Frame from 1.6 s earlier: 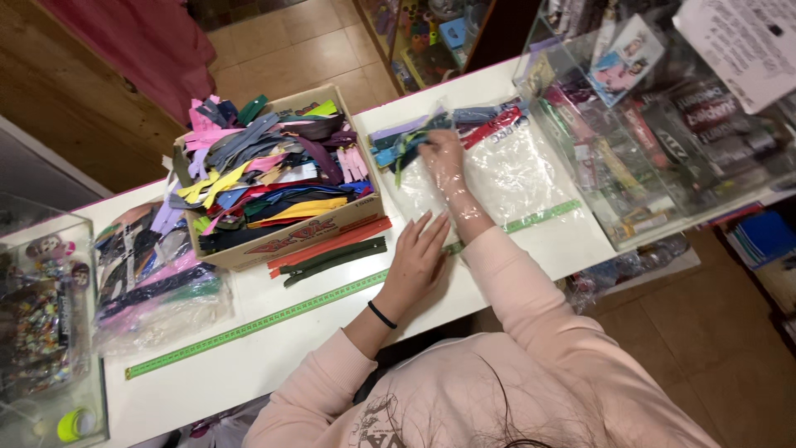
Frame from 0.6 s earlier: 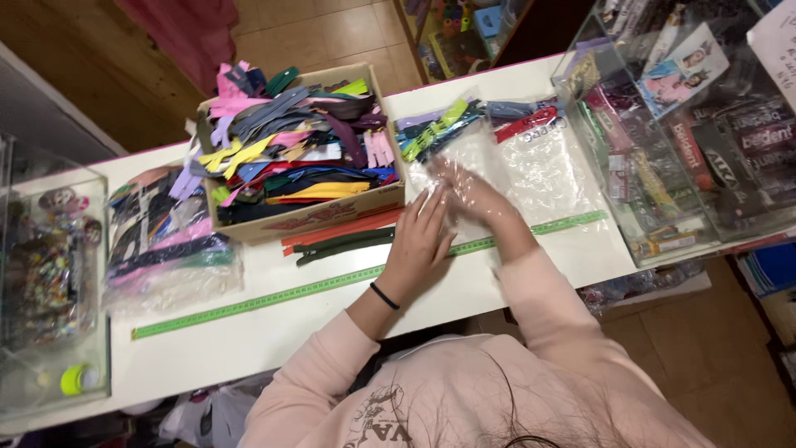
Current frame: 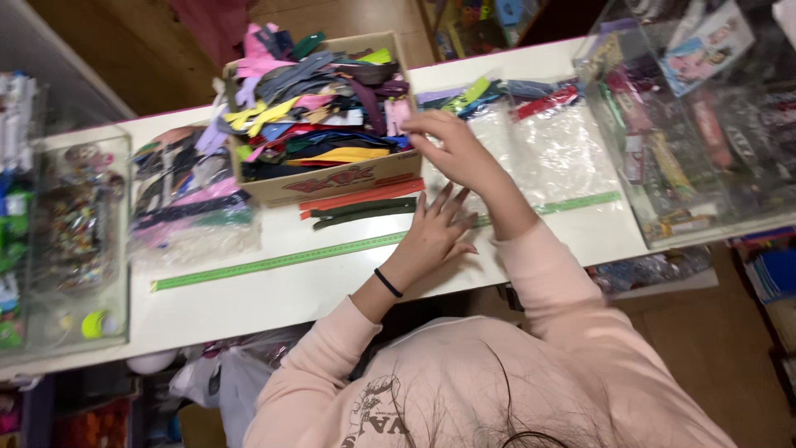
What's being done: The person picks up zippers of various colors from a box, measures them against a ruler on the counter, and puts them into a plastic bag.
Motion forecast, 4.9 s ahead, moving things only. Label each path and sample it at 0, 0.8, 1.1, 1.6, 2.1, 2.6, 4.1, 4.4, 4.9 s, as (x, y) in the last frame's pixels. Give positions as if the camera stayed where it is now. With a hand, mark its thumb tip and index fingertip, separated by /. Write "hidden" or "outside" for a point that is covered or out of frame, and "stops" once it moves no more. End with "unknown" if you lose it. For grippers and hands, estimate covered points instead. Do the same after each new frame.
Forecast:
dark brown-black zipper: hidden (321, 170) (311, 230) (296, 240) (288, 204) (278, 216) (263, 260) (231, 269) (215, 295)
maroon zipper: (368, 106) (314, 170) (308, 205) (360, 183) (370, 130) stops
left hand: (477, 253)/(478, 216) (300, 237)/(308, 207) (302, 211)/(312, 188) (314, 219)/(318, 212) (288, 183)/(297, 176) (256, 225)/(259, 219) (233, 266)/(236, 261) (175, 274)/(177, 267) (249, 302)/(242, 281)
right hand: (412, 139)/(400, 130) (344, 179)/(337, 175) (325, 231)/(321, 225) (371, 186)/(367, 176) (337, 153)/(327, 147) (286, 199)/(279, 203) (267, 262)/(268, 276) (286, 265)/(280, 277) (251, 280)/(252, 293)

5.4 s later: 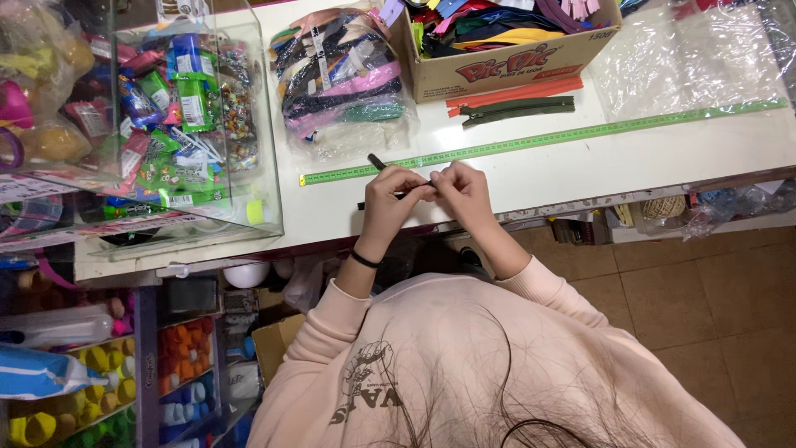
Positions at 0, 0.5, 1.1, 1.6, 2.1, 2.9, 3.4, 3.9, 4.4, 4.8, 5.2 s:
dark brown-black zipper: (400, 182) (411, 166) (386, 189) (350, 199) (346, 188) (333, 181) (333, 179) (331, 179) (329, 179) (331, 180) (376, 171)
left hand: (433, 186)/(426, 180) (421, 180)/(416, 179) (346, 178)/(348, 184) (327, 191)/(328, 204) (329, 204)/(318, 189) (322, 207)/(300, 188) (322, 205)/(302, 187) (323, 206)/(301, 186) (322, 206)/(299, 186) (322, 206)/(302, 188) (375, 195)/(365, 188)
right hand: (438, 173)/(447, 190) (431, 182)/(440, 178) (423, 185)/(425, 176) (379, 212)/(370, 202) (386, 208)/(374, 194) (373, 216)/(365, 193) (373, 216)/(366, 194) (374, 217)/(366, 194) (374, 217)/(366, 193) (373, 214)/(368, 187) (398, 213)/(392, 185)

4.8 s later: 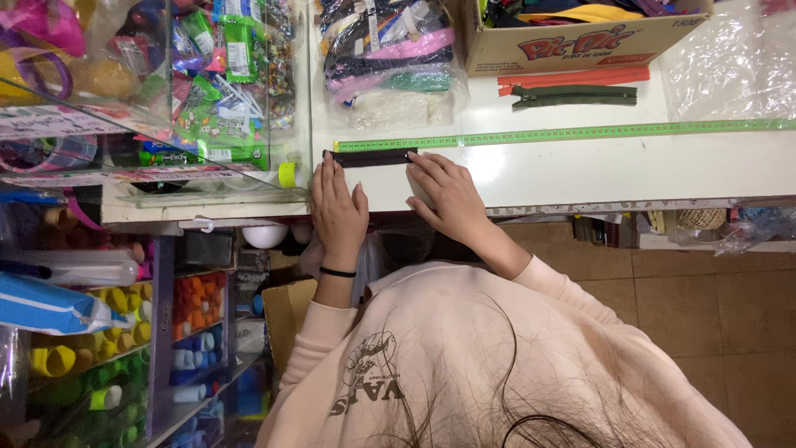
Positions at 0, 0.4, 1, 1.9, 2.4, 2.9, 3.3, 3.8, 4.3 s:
dark brown-black zipper: (371, 157) (419, 153) (698, 144) (726, 15) outside outside outside outside hidden
violet zipper: hidden hidden hidden hidden hidden hidden (703, 10) (687, 30) (666, 61)
left hand: (358, 183)/(339, 162) (413, 178)/(405, 169) (647, 193)/(672, 164) (713, 134)/(760, 96) (715, 142)/(756, 99) (737, 140)/(750, 82) (635, 152)/(636, 109) (548, 193)/(552, 163) (524, 199)/(535, 172)
right hand: (409, 198)/(407, 169) (437, 201)/(435, 170) (682, 162)/(685, 159) (715, 12)/(711, 14) outside (707, 118)/(705, 115) (698, 43)/(698, 17) (694, 26)/(701, 25) (664, 77)/(646, 95)

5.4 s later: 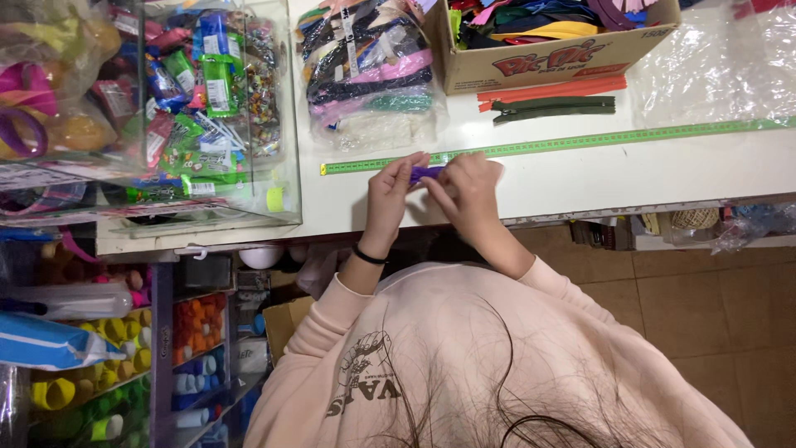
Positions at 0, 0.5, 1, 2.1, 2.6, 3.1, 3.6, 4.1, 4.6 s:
violet zipper: (427, 173) (455, 164) (471, 167) (458, 122) (467, 150) (482, 164) (428, 180) (414, 185) (363, 187)
left hand: (409, 161)/(422, 152) (422, 168)/(434, 155) (414, 165)/(427, 154) (421, 179)/(428, 153) (438, 181)/(440, 178) (450, 204)/(448, 205) (421, 170)/(433, 172) (394, 175)/(402, 179) (341, 193)/(333, 175)
right hand: (425, 179)/(443, 183) (425, 183)/(434, 194) (455, 181)/(448, 189) (455, 173)/(452, 178) (452, 180)/(444, 191) (513, 145)/(508, 155) (429, 186)/(433, 191) (408, 189)/(424, 172) (389, 186)/(376, 179)

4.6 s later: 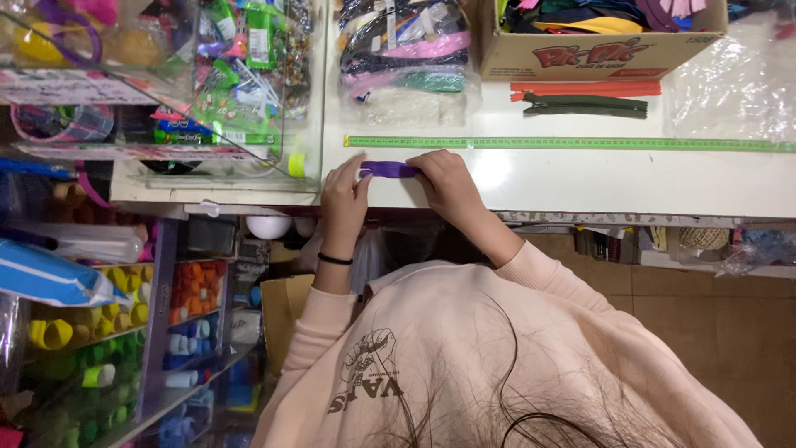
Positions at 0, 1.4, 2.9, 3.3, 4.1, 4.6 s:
violet zipper: (391, 169) (383, 154) (415, 155) (513, 154) (764, 73) (746, 10)
left hand: (369, 173)/(363, 153) (366, 172)/(348, 156) (380, 171)/(375, 168) (501, 168)/(496, 176) (731, 145)/(770, 126) (733, 135)/(783, 86)
right hand: (417, 172)/(406, 163) (428, 178)/(419, 170) (433, 181)/(424, 168) (511, 183)/(519, 155) (753, 73)/(765, 69) (769, 4)/outside

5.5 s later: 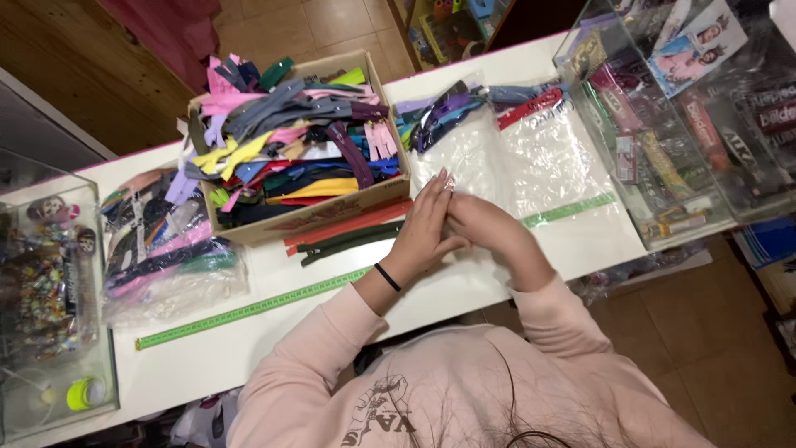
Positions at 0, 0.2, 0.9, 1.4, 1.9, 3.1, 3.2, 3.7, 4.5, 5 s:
maroon zipper: (352, 154) (352, 154) (353, 192) (259, 308) (260, 334) (272, 317) (273, 306) (269, 319) (253, 322) (247, 303)
left hand: (474, 244)/(452, 183) (463, 249)/(460, 200) (330, 316)/(328, 294) (252, 305)/(262, 289) (250, 319)/(257, 307) (259, 307)/(256, 293) (284, 319)/(272, 295) (260, 316)/(270, 318) (243, 321)/(251, 322) (245, 315)/(244, 293)
right hand: (441, 218)/(434, 220) (439, 229)/(446, 235) (361, 201)/(362, 201) (275, 336)/(275, 333) (257, 321)/(255, 309) (264, 303)/(276, 307) (264, 301)/(275, 306) (261, 318)/(270, 321) (286, 202)/(242, 195) (233, 323)/(231, 300)

